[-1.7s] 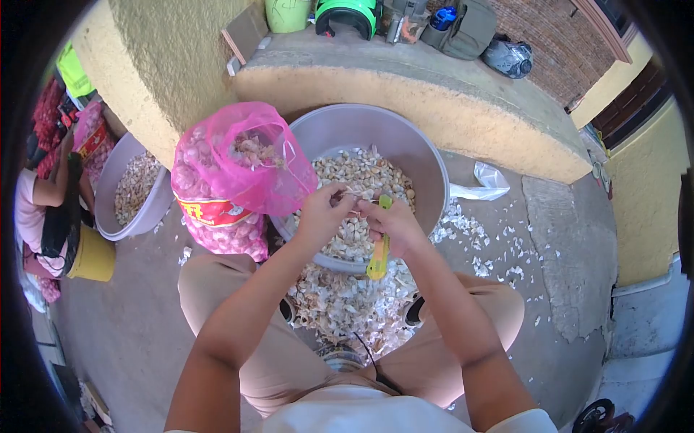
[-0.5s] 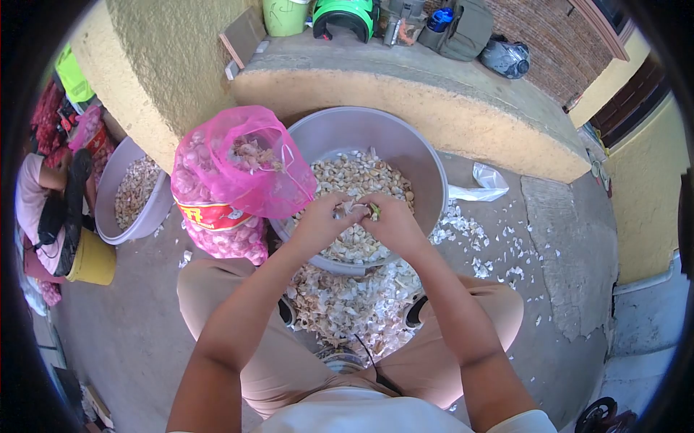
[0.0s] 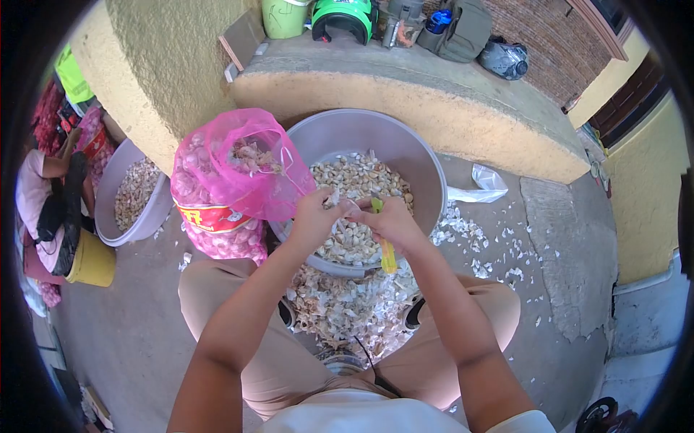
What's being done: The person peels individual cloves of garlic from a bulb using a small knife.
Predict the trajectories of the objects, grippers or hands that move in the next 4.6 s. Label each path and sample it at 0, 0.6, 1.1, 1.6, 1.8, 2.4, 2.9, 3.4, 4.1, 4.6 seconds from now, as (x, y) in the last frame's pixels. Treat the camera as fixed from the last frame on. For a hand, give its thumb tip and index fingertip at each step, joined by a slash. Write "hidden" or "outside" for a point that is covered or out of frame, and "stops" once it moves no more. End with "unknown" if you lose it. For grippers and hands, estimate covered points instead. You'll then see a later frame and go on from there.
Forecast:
yellow-green utility knife: (384, 237) (379, 190) (378, 186) (428, 194) (434, 190) (402, 193) (401, 197) (401, 208) (361, 219) (374, 203)
whole garlic bulb: hidden hidden hidden hidden hidden hidden hidden hidden (306, 202) (341, 190)
small garlic piece with skin: (346, 206) (358, 191) hidden hidden hidden hidden hidden hidden hidden hidden
left hand: (345, 203)/(336, 197) (346, 221)/(336, 221) (336, 290)/(336, 285) (320, 213)/(317, 212) (280, 155)/(285, 157) (228, 145)/(226, 148) (219, 142)/(217, 139) (216, 146)/(220, 137) (289, 184)/(318, 191) (329, 166)/(357, 175)
right hand: (353, 212)/(353, 215) (362, 193)/(369, 179) (363, 194)/(371, 169) (407, 196)/(416, 176) (417, 195)/(420, 174) (399, 198)/(395, 188) (399, 201)/(395, 192) (398, 211)/(394, 202) (337, 236)/(345, 217) (342, 211)/(354, 187)

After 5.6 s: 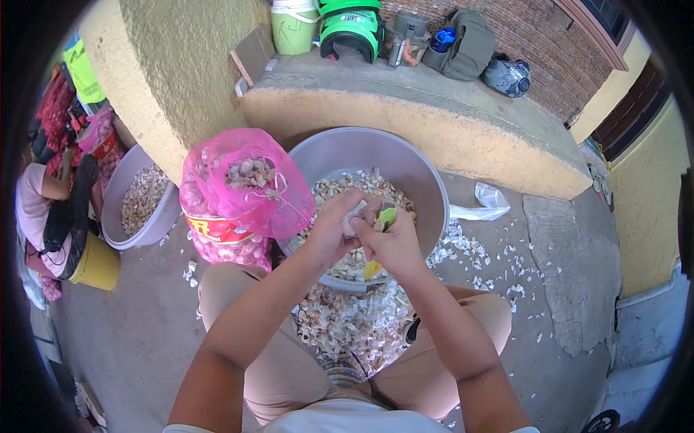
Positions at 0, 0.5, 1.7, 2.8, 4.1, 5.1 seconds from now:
yellow-green utility knife: (381, 238) (384, 236) (386, 236) (391, 245) (372, 255) (364, 255)
whole garlic bulb: (355, 221) (361, 213) (362, 236) (357, 216) (343, 238) (344, 229)
left hand: (353, 191)/(370, 199) (362, 190)/(375, 203) (360, 184)/(383, 224) (358, 213)/(361, 199) (345, 244)/(347, 224) (330, 228)/(326, 220)
right hand: (353, 222)/(367, 226) (367, 215)/(382, 218) (368, 248)/(367, 215) (367, 219)/(368, 218) (342, 257)/(349, 227) (338, 239)/(345, 226)

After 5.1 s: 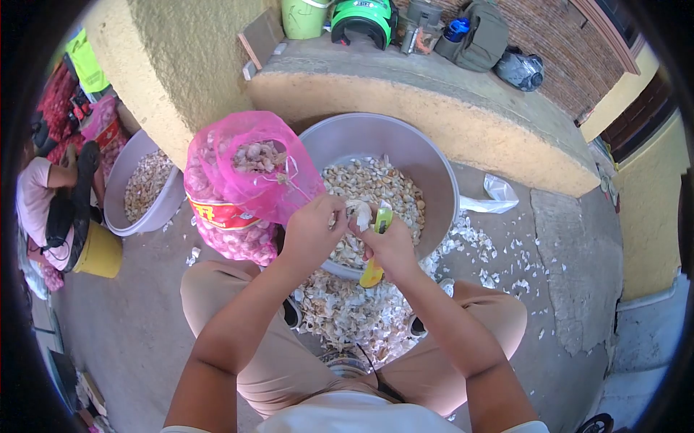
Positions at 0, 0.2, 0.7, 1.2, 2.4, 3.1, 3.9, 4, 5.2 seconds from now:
yellow-green utility knife: (377, 245) (376, 242) (378, 253) (391, 256) (387, 253) (393, 236) (390, 226) (390, 226) (381, 251)
whole garlic bulb: (358, 216) (360, 215) (354, 221) (364, 227) (365, 233) (366, 226) (361, 225) (361, 224) (353, 236)
left hand: (343, 215)/(339, 206) (337, 208)/(333, 202) (321, 212)/(317, 211) (341, 220)/(336, 222) (354, 234)/(356, 242) (359, 233)/(358, 243) (361, 232)/(354, 239) (360, 230)/(353, 239) (341, 217)/(343, 233)
right hand: (352, 227)/(358, 213) (354, 223)/(358, 208) (363, 235)/(360, 209) (381, 235)/(371, 216) (371, 233)/(361, 216) (374, 223)/(368, 209) (375, 228)/(380, 216) (374, 231)/(379, 220) (356, 250)/(357, 226)

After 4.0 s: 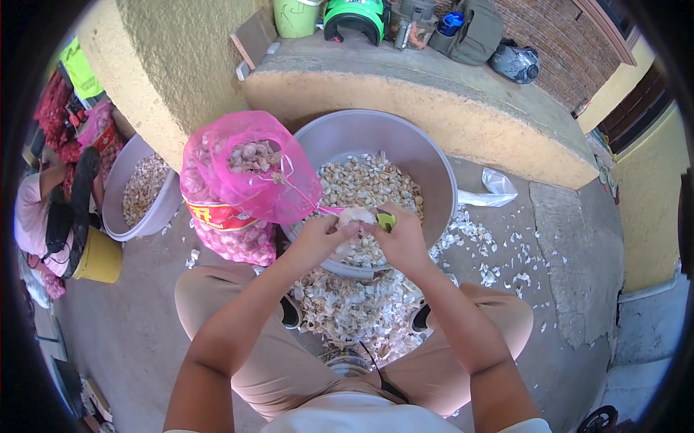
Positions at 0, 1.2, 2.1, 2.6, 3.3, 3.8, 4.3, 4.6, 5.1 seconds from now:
yellow-green utility knife: (386, 222) (377, 247) (412, 239) (398, 245) (397, 251) (383, 247) (387, 249) (380, 249) (381, 252)
whole garlic bulb: (357, 221) (349, 233) (386, 214) (374, 218) (369, 229) (361, 228) (364, 230) (360, 221) (359, 224)
left hand: (356, 227)/(349, 236) (337, 215)/(340, 230) (346, 274)/(348, 258) (357, 228)/(360, 215) (353, 218)/(354, 215) (365, 228)/(359, 219) (362, 224)/(364, 222) (361, 217)/(359, 221) (371, 232)/(364, 223)
right hand: (370, 228)/(375, 216) (352, 247)/(353, 224) (386, 224)/(393, 209) (371, 228)/(375, 221) (373, 235)/(369, 226) (362, 240)/(363, 223) (369, 235)/(361, 222) (361, 233)/(364, 213) (366, 227)/(360, 214)

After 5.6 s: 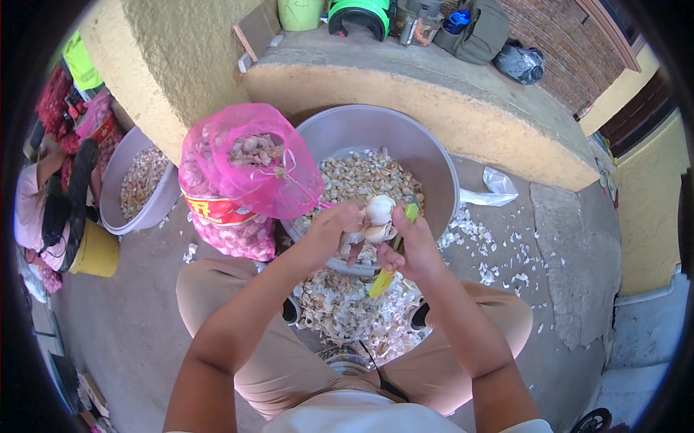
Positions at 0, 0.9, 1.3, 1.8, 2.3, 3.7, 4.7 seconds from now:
yellow-green utility knife: (394, 250) (411, 237) (410, 246) (405, 245) (404, 242) (417, 236) (406, 237)
whole garlic bulb: (377, 218) (395, 207) (383, 230) (380, 231) (374, 226) (395, 201) (385, 202)
left hand: (352, 209)/(372, 220) (356, 210)/(360, 200) (363, 215)/(359, 208) (381, 220)/(374, 216) (370, 197)/(372, 210) (377, 204)/(377, 187) (386, 199)/(379, 193)
right hand: (398, 206)/(375, 211) (411, 197)/(393, 207) (381, 231)/(386, 236) (373, 237)/(381, 242) (375, 222)/(378, 229) (409, 196)/(398, 207) (387, 205)/(389, 212)

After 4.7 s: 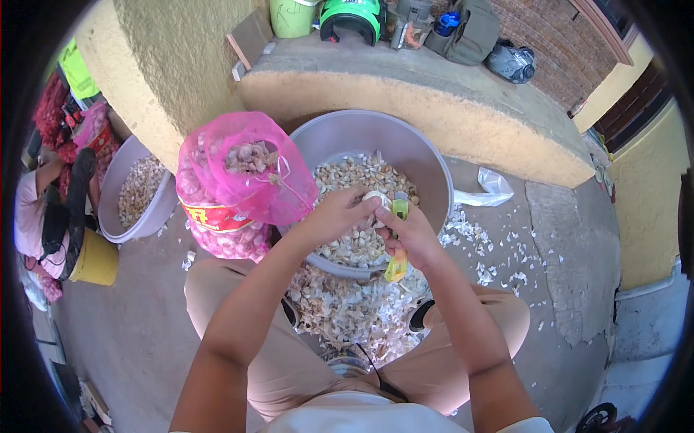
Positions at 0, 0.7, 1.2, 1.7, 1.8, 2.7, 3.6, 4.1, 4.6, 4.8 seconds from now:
yellow-green utility knife: (398, 238) (395, 246) (401, 241) (400, 229) (398, 228) (386, 222) (398, 217) (396, 218) (390, 223) (389, 226)
whole garlic bulb: (376, 205) (374, 219) (365, 203) (361, 203) (361, 204) (358, 202) (359, 196) (354, 192) (354, 199) (353, 202)
left hand: (377, 201)/(371, 196) (374, 209)/(370, 226) (346, 178)/(366, 200) (372, 202)/(368, 202) (371, 206)/(366, 202) (351, 185)/(363, 209) (358, 195)/(360, 200) (361, 196)/(361, 193) (368, 208)/(365, 203) (363, 211)/(359, 211)
right hand: (378, 208)/(380, 214) (370, 231)/(376, 220) (384, 220)/(379, 214) (374, 217)/(380, 203) (371, 220)/(379, 205) (369, 208)/(367, 203) (378, 200)/(372, 186) (379, 201)/(373, 187) (374, 205)/(373, 192) (373, 207)/(371, 195)

